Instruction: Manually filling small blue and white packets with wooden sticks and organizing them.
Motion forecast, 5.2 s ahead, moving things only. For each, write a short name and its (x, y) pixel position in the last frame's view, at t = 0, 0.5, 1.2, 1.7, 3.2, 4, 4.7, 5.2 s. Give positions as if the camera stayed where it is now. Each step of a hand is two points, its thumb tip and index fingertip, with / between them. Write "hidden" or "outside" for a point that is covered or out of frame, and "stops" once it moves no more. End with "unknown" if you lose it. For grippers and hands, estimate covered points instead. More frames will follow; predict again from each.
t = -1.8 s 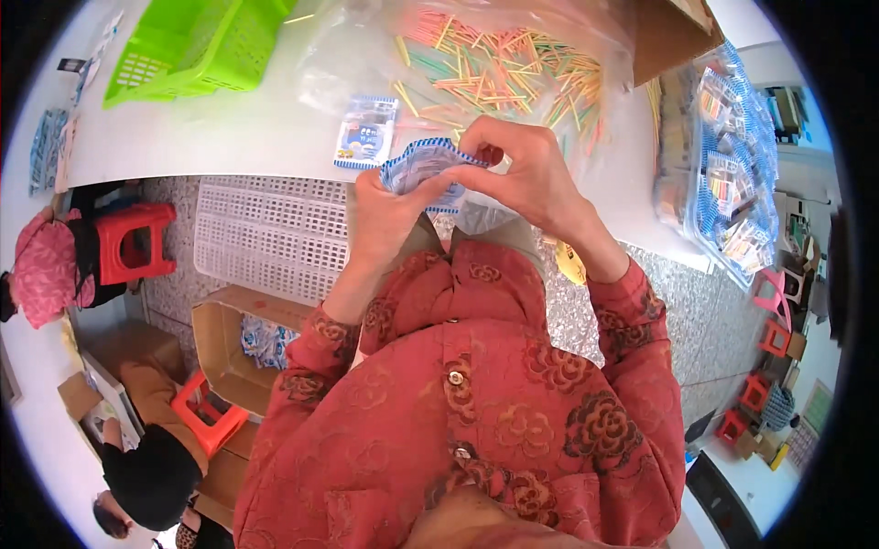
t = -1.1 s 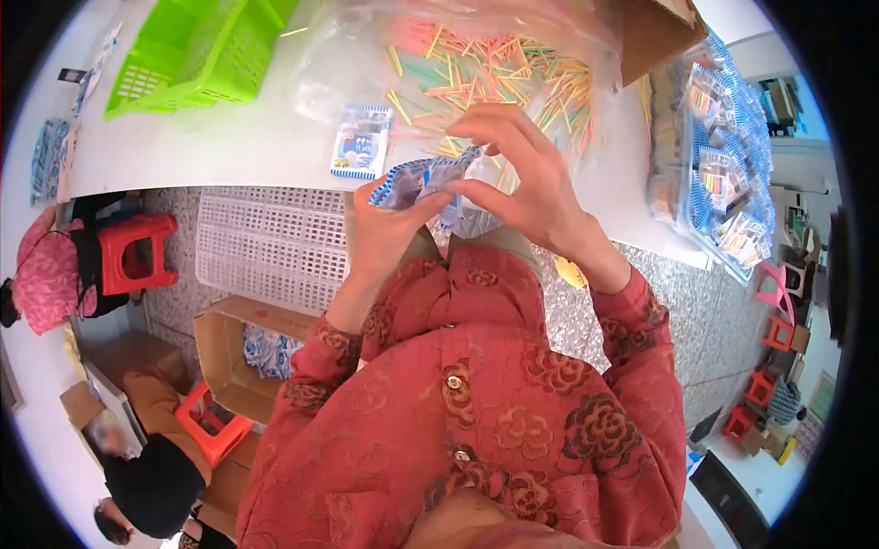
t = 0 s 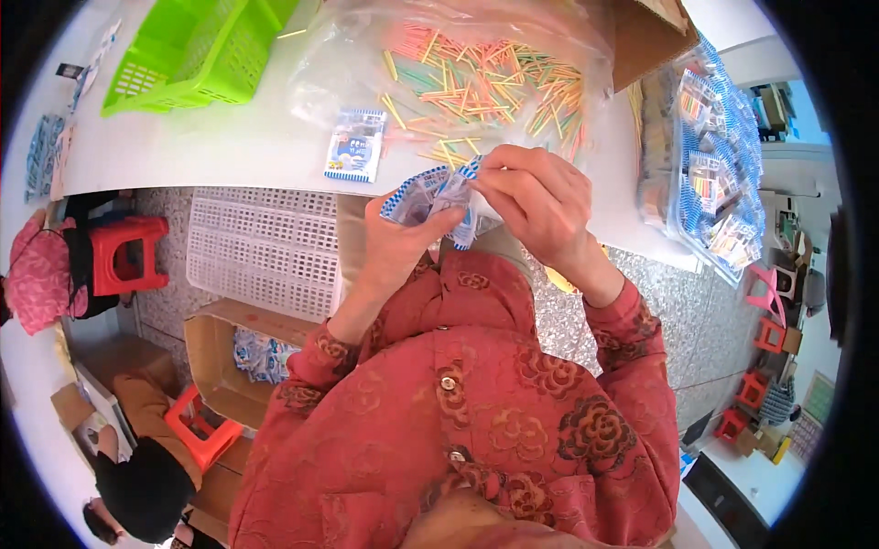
stack of empty blue and white packets: (419, 199) (415, 195) (417, 204) (420, 206) (388, 160) (370, 171) (367, 169) (384, 161)
blue and white packet: hidden hidden hidden hidden (410, 149) (392, 160) (389, 158) (407, 152)
left hand: (457, 209)/(449, 187) (451, 206)/(444, 188) (443, 212)/(437, 206) (442, 214)/(435, 212) (415, 166)/(405, 144) (399, 180)/(391, 156) (395, 176)/(389, 154) (411, 167)/(405, 143)
right hand: (480, 182)/(491, 179) (473, 178)/(482, 174) (477, 202)/(475, 187) (474, 229)/(464, 215) (442, 118)/(436, 104) (390, 53)/(392, 49) (396, 48)/(398, 44) (441, 82)/(443, 80)

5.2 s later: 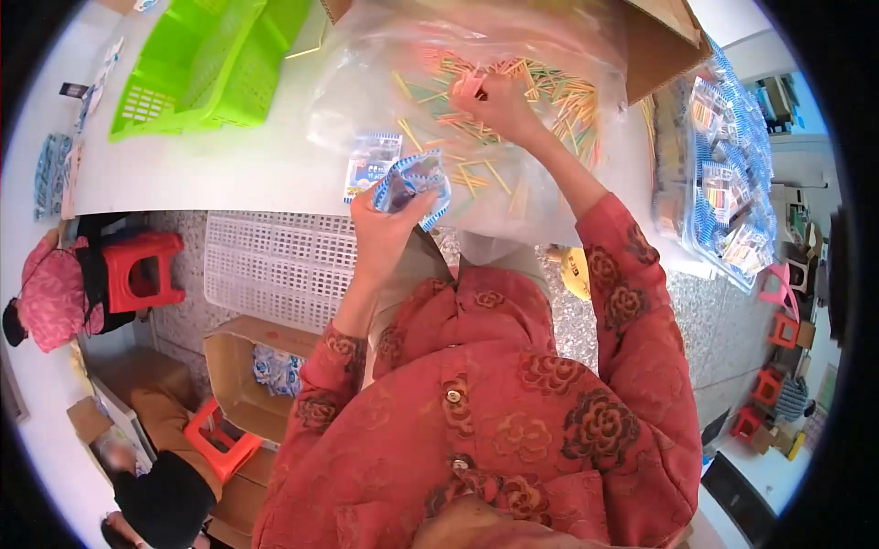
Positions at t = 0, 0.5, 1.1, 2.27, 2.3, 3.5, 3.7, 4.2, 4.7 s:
stack of empty blue and white packets: (404, 187) (442, 177) (441, 177) (439, 172) (438, 171) (463, 194) (458, 196) (427, 188) (399, 192)
blue and white packet: (427, 178) (462, 170) (462, 169) (537, 154) (554, 149) (617, 166) stops
blue and white packet: hidden hidden hidden hidden hidden hidden hidden (451, 180) (425, 188)
bunch of colored sticks: (468, 89) (512, 120) (497, 133) (529, 165) (544, 159) (614, 173) stops
left hand: (432, 193)/(424, 167) (464, 187)/(458, 176) (465, 185)/(456, 182) (467, 187)/(462, 164) (467, 185)/(459, 159) (485, 200)/(482, 187) (473, 205)/(470, 192) (462, 194)/(456, 173) (435, 197)/(425, 175)
right hand: (457, 100)/(458, 98) (491, 149)/(491, 148) (482, 161)/(483, 158) (564, 145)/(562, 138) (580, 142)/(578, 135) (488, 180)/(494, 169) (484, 182)/(486, 168) (488, 193)/(484, 159) (452, 34)/(434, 22)

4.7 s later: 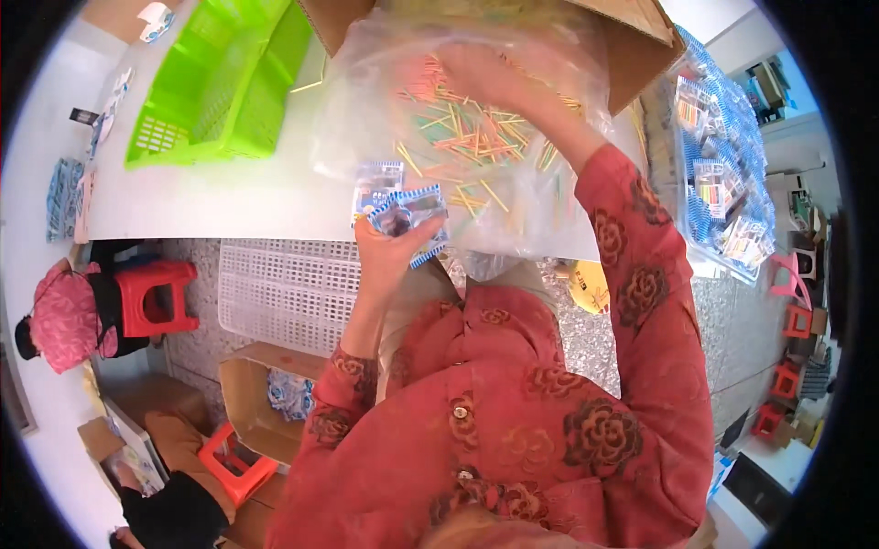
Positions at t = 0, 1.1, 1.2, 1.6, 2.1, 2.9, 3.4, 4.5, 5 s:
stack of empty blue and white packets: (401, 217) (399, 224) (401, 223) (402, 220) (424, 203) (453, 182) (451, 174) (441, 163) (436, 170)
blue and white packet: (424, 211) (422, 215) (424, 215) (424, 215) (449, 198) (478, 177) (488, 176) (483, 162) (606, 169)
bunch of colored sticks: hidden hidden hidden (435, 85) (476, 101) (509, 140) (501, 144) (485, 149) (604, 175)
left hand: (435, 219)/(424, 199) (432, 228)/(424, 211) (433, 227)/(425, 210) (436, 225)/(428, 205) (454, 210)/(447, 191) (485, 191)/(477, 180) (488, 187)/(483, 171) (478, 170)/(478, 152) (441, 164)/(450, 155)
right hand: (441, 63)/(425, 53) (398, 104)/(394, 96) (401, 101)/(397, 90) (429, 97)/(436, 90) (462, 117)/(470, 122) (487, 166)/(485, 158) (494, 131)/(480, 132) (505, 152)/(490, 141) (621, 150)/(614, 143)

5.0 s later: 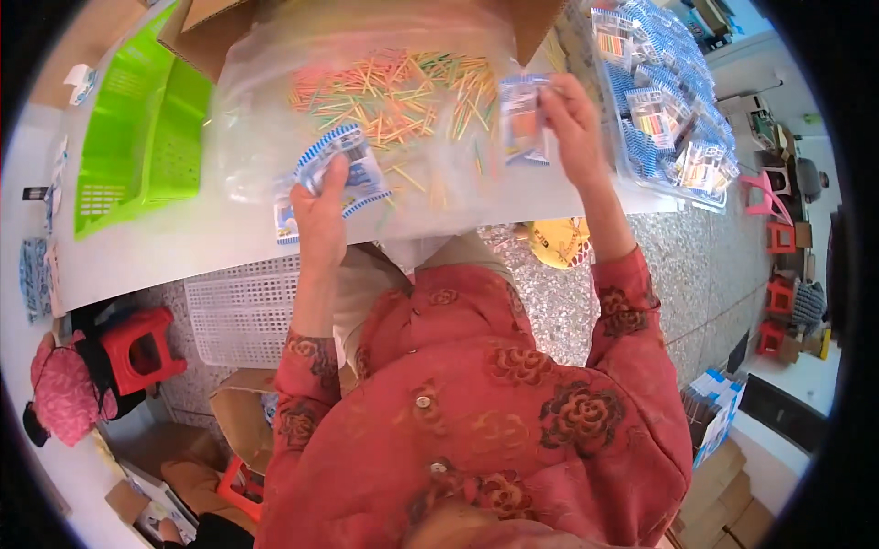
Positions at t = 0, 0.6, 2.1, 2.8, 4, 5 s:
stack of empty blue and white packets: (341, 167) (372, 173) (363, 201) (352, 212) (317, 229) (297, 239)
blue and white packet: (525, 121) (537, 137) (535, 130) stops
blue and white packet: hidden hidden hidden (373, 195) hidden (316, 217)
bunch of colored sticks: (523, 128) (537, 142) stops
left hand: (343, 160)/(352, 148) (377, 167)/(387, 157) (385, 204)/(380, 193) (384, 206)/(374, 208) (358, 222)/(345, 206) (325, 236)/(313, 219)
right hand: (539, 97)/(530, 92) (542, 120)/(547, 105) (390, 181)/(391, 163) (399, 181)/(390, 161) (364, 217)/(351, 207) (302, 98)/(302, 87)

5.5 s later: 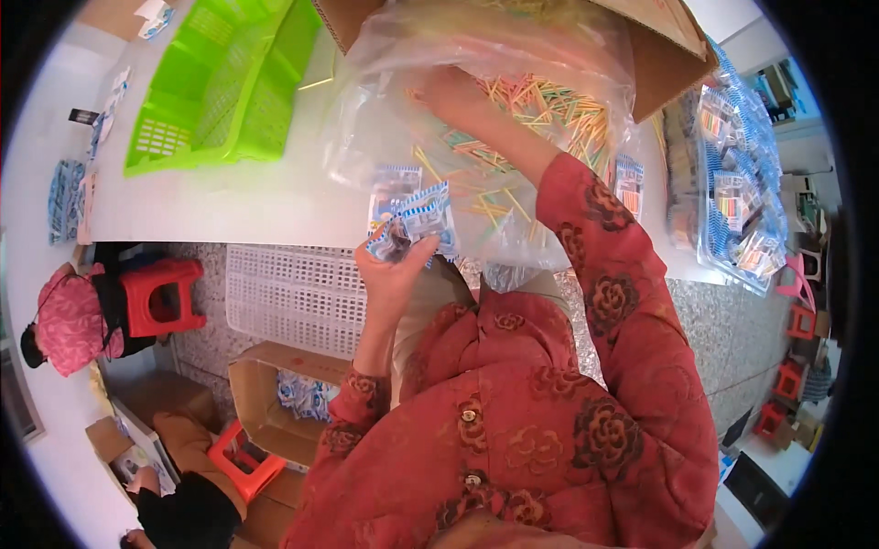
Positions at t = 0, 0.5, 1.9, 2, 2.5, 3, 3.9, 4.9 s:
stack of empty blue and white packets: (398, 233) (408, 231) (471, 203) (472, 198) (478, 184) (483, 189) (485, 180) (481, 155)
blue and white packet: (427, 217) (442, 217) (511, 203) (511, 195) (516, 177) (519, 178) (525, 180) (526, 163)
bunch of colored sticks: hidden (479, 81) (585, 182) (581, 169) (591, 126) (596, 144) (602, 146) (572, 118)
left hand: (429, 238)/(421, 219) (439, 235)/(431, 215) (504, 217)/(498, 192) (503, 212)/(498, 190) (508, 194)/(502, 178) (510, 195)/(501, 182) (515, 192)/(512, 172) (513, 170)/(512, 151)
right hand: (420, 97)/(421, 86) (466, 93)/(482, 95) (542, 188)/(539, 174) (541, 180)/(538, 167) (546, 136)/(545, 133) (551, 145)/(550, 128) (553, 159)/(550, 144) (536, 130)/(539, 128)

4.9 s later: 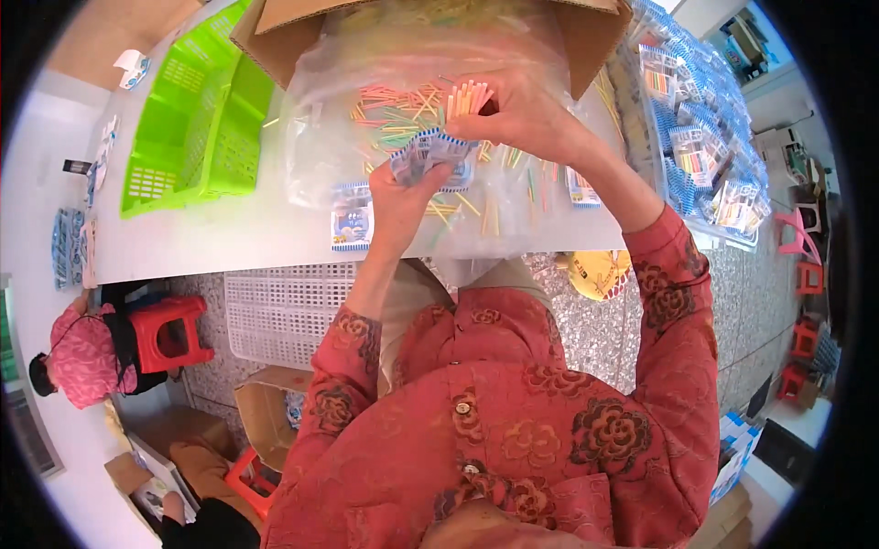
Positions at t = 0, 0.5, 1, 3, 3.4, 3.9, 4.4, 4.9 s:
stack of empty blue and white packets: (416, 159) (412, 142) (406, 137) (445, 210) (451, 226) (455, 226) (462, 218) (452, 224)
blue and white packet: (450, 158) (457, 150) (456, 151) (580, 173) stops
bunch of colored sticks: (466, 104) (456, 113) (456, 147) (580, 181) stops
left hand: (448, 167)/(445, 150) (446, 151)/(444, 130) (434, 138)/(439, 127) (454, 213)/(448, 213) (463, 230)/(449, 232) (463, 232)/(449, 238) (465, 234)/(454, 224) (453, 230)/(444, 233)
right hand: (449, 125)/(455, 123) (451, 78)/(455, 93) (450, 95)/(443, 107) (478, 211)/(474, 195) (475, 226)/(474, 206) (477, 230)/(476, 217) (486, 214)/(479, 206) (479, 217)/(475, 214)

